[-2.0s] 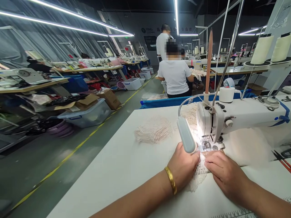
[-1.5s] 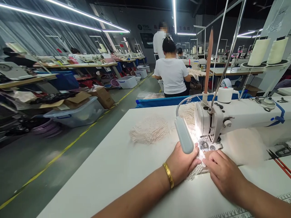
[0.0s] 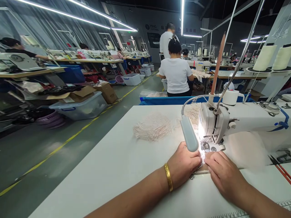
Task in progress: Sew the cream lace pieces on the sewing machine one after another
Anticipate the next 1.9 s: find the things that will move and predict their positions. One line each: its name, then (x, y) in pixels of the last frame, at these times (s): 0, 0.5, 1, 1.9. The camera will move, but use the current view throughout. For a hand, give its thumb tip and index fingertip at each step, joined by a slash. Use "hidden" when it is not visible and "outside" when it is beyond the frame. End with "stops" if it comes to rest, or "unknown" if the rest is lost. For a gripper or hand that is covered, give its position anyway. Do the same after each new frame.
left hand: (198, 159)/(199, 168) (199, 158)/(200, 165) (198, 155)/(202, 161) (200, 155)/(201, 159)
right hand: (213, 165)/(209, 174) (213, 163)/(210, 171) (213, 160)/(206, 160) (215, 164)/(203, 164)

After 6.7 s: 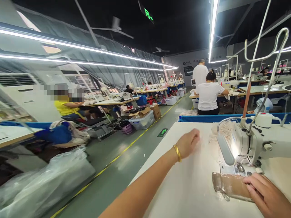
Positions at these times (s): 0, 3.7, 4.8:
cream lace piece: hidden outside (236, 209)
left hand: (198, 139)/(198, 142) (248, 196)/(244, 199) (241, 182)/(236, 187)

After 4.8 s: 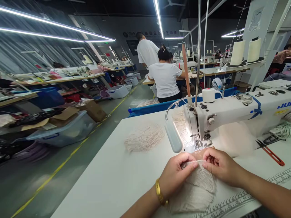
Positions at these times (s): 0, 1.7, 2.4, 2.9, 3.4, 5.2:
cream lace piece: (195, 189) (185, 172) (192, 170) (193, 167) (194, 165) (194, 162)
right hand: (202, 165)/(206, 165) (211, 166)/(200, 170) (210, 166)/(198, 168) (210, 165)/(197, 167) (209, 163)/(197, 162) (208, 163)/(198, 167)

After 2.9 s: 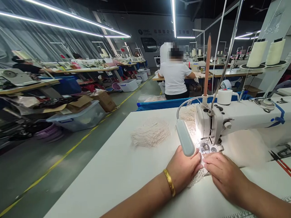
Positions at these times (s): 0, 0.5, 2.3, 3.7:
cream lace piece: (199, 171) (199, 168) (200, 165) (198, 161)
right hand: (217, 171)/(203, 171) (216, 169)/(204, 166) (215, 169)/(204, 171) (212, 161)/(208, 166)

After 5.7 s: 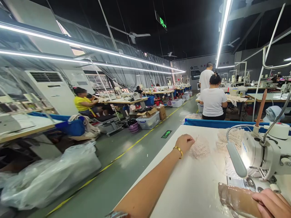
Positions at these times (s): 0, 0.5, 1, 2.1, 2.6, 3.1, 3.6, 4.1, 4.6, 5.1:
cream lace piece: hidden (224, 196) outside outside outside outside (233, 206) (236, 202) (237, 204) (241, 203)
left hand: (198, 139)/(196, 138) (229, 176)/(226, 175) unknown

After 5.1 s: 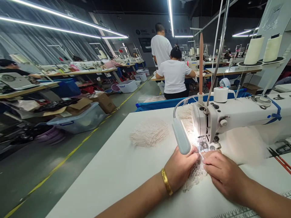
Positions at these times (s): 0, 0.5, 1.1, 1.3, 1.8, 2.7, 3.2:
cream lace piece: (196, 173) (199, 172) (199, 166) (199, 166) (200, 164) stops
left hand: (193, 157)/(200, 161) (197, 161)/(202, 162) (201, 159)/(200, 157) (201, 160)/(200, 156) (199, 161)/(200, 155) (199, 161)/(202, 165) (198, 158)/(202, 162)
right hand: (214, 171)/(201, 173) (214, 172)/(202, 174) (212, 165)/(205, 168) (212, 165)/(204, 168) (212, 165)/(204, 168) (210, 164)/(204, 165) (212, 160)/(206, 163)

